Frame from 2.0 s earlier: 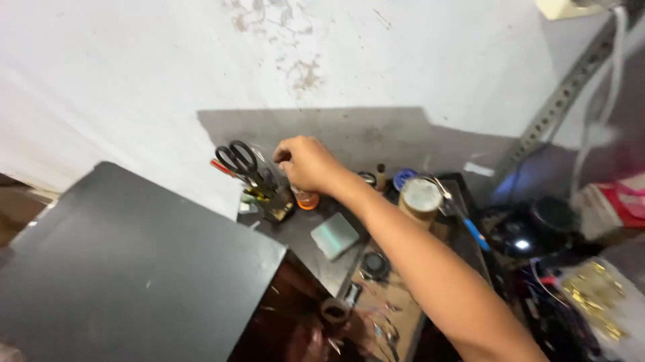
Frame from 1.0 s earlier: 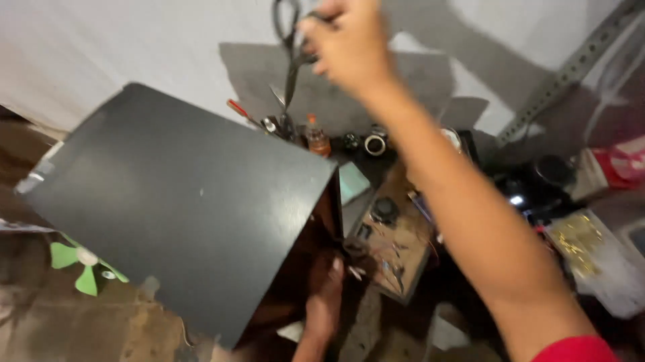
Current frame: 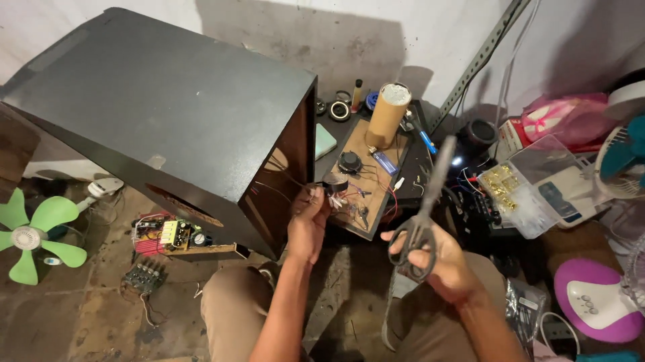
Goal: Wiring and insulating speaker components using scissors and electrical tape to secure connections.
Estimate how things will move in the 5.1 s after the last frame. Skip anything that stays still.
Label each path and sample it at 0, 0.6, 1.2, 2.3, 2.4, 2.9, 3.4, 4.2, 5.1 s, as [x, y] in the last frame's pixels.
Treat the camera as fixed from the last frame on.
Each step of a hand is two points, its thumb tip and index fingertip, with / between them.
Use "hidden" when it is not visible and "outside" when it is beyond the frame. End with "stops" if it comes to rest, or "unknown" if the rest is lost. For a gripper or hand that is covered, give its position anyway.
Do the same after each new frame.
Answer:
black-handled scissors: [423, 219] [395, 229] [365, 171] [366, 125] [367, 126] [376, 139] [412, 178] [405, 170] [396, 167]
roll of black electrical tape: [336, 184] [342, 176] [342, 175] [340, 165] [340, 161] [325, 149] [328, 146] [331, 143] [332, 142]
speaker wires with spade connectors: [333, 199] [337, 193] [335, 196] hidden hidden hidden [328, 178] stops
left hand: [319, 192]/[326, 191] [323, 184]/[328, 188] [322, 183]/[326, 183] [324, 181]/[344, 168] [329, 178]/[346, 166] [332, 146]/[334, 157] [325, 154]/[336, 166] stops
right hand: [415, 257]/[404, 235] [417, 263]/[407, 232] [347, 175]/[351, 156] [342, 156]/[346, 141] [341, 155]/[344, 140] [360, 162]/[366, 141] [448, 204]/[447, 173] [440, 188]/[439, 163] [431, 177]/[424, 155]

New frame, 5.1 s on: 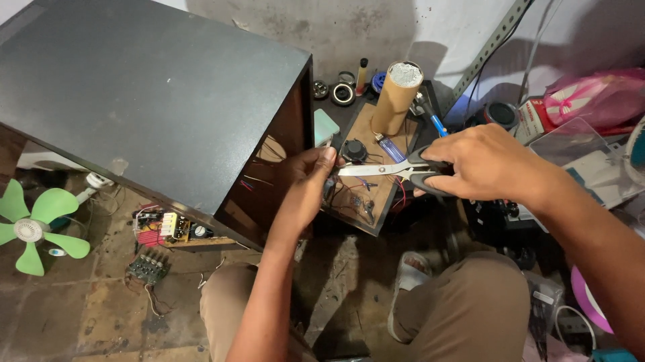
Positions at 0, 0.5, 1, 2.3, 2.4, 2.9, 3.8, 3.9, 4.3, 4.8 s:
black-handled scissors: [401, 169] [398, 169] [395, 167] [431, 131] [426, 114] [254, 82] [204, 125] [215, 120] [214, 79] [214, 79]
roll of black electrical tape: [335, 144] [329, 141] [329, 140] [323, 149] [327, 163] [306, 247] [337, 289] [339, 284] [312, 258] [331, 199]
speaker wires with spade connectors: [332, 177] [326, 176] [326, 176] hidden hidden hidden hidden hidden hidden [306, 241]
left hand: [331, 153]/[342, 167] [324, 150]/[339, 155] [324, 149]/[340, 160] [314, 160]/[328, 168] [316, 170]/[326, 177] [296, 265]/[308, 267] [328, 302]/[341, 302] [329, 296]/[341, 298] [307, 269]/[322, 275] [311, 244]/[320, 236]
right hand: [438, 180]/[431, 157] [439, 183]/[430, 156] [435, 182]/[430, 159] [461, 160]/[463, 148] [442, 150]/[449, 139] [289, 74]/[275, 59] [211, 145]/[218, 146] [225, 141]/[229, 145] [280, 131]/[270, 134] [332, 185]/[325, 176]

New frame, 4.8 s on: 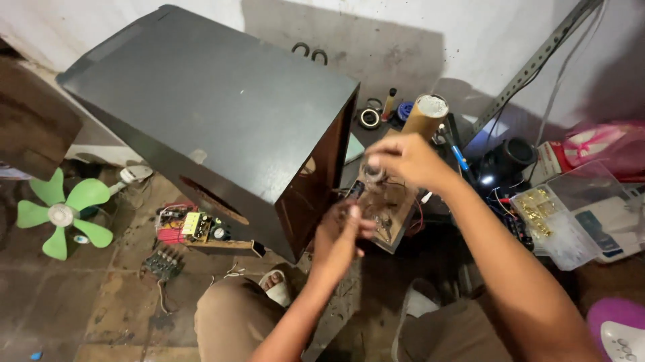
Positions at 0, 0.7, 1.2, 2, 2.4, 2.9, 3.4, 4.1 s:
roll of black electrical tape: [374, 174] hidden hidden [348, 149] stops
speaker wires with spade connectors: [348, 209] [328, 210] [323, 218] [356, 180] [365, 182] [365, 184] [363, 186] [365, 189]
left hand: [355, 209]/[358, 208] [339, 241]/[333, 233] [354, 249]/[342, 238] [352, 188]/[343, 171] [362, 184]/[361, 174] [358, 185]/[360, 181] [353, 186]/[357, 182] [354, 189]/[359, 188]
right hand: [374, 163]/[367, 155] [382, 161]/[377, 156] [323, 204]/[333, 199] [373, 180]/[364, 175] [376, 187]/[366, 179] [367, 192]/[371, 166] [368, 195]/[368, 171] [360, 203]/[376, 171]

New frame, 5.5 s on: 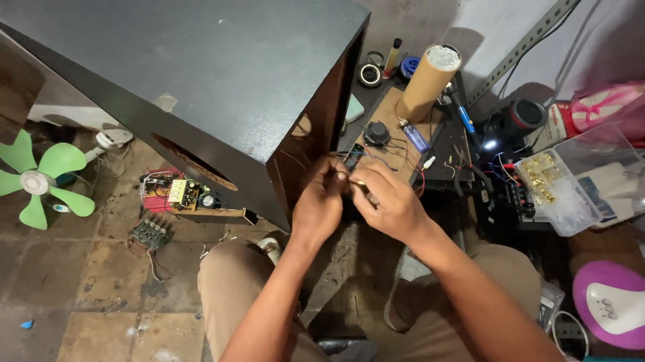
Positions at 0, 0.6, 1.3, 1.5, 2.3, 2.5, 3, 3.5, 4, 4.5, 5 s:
speaker wires with spade connectors: [347, 176] [339, 175] [355, 166] [355, 169] [349, 173] [351, 162] [344, 172] [344, 175] [350, 169] stops
left hand: [342, 176]/[349, 180] [331, 174]/[339, 176] [339, 175]/[345, 168] [338, 174]/[347, 166] [340, 177]/[347, 172] [333, 181]/[333, 160] [340, 167]/[345, 158] [332, 169]/[342, 172] [338, 161]/[347, 166] [335, 158]/[345, 164] [334, 158]/[342, 158]
right hand: [353, 177]/[348, 176] [344, 179]/[338, 172] [357, 171]/[356, 167] [353, 174]/[353, 171] [352, 170]/[348, 167] [359, 169]/[356, 163] [354, 171]/[352, 164] [350, 182]/[351, 156] [365, 191]/[360, 160] [367, 181]/[359, 168] [375, 178]/[366, 161]

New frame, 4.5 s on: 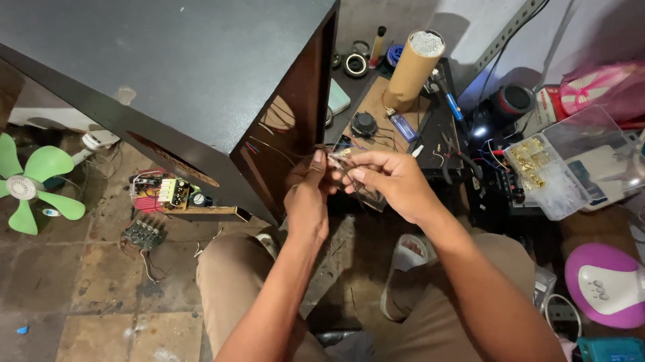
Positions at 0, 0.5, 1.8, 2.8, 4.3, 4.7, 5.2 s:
speaker wires with spade connectors: [335, 159] [336, 157] [342, 153] [346, 152] [342, 161] [343, 164] [345, 166]
left hand: [321, 151]/[332, 157] [320, 151]/[328, 151] [328, 150]/[340, 150] [347, 159]/[343, 154] [343, 154]/[336, 148] [340, 165]/[335, 147] [350, 175]/[340, 148]
right hand: [354, 173]/[346, 160] [362, 170]/[353, 153] [361, 160]/[353, 158] [352, 162]/[354, 151] [351, 170]/[347, 163] [352, 175]/[354, 164] [355, 169]/[356, 158]

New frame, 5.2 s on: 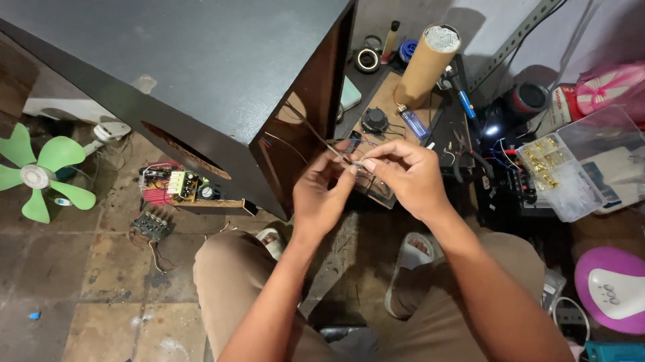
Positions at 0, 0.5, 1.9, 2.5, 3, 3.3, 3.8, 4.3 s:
speaker wires with spade connectors: [353, 163] [352, 161] [349, 163] [350, 155] [341, 156] [336, 161] [339, 164] [344, 153]
left hand: [358, 172]/[348, 144] [353, 172]/[347, 165] [348, 164]/[341, 145] [352, 162]/[348, 160] [338, 164]/[345, 162] [331, 164]/[335, 162] [335, 166]/[336, 160] [336, 165]/[344, 158]
right hand: [363, 166]/[364, 155] [364, 171]/[361, 160] [364, 166]/[361, 159] [359, 166]/[357, 155] [352, 169]/[351, 160] [343, 170]/[344, 161] [340, 174]/[341, 162] [352, 166]/[347, 166]

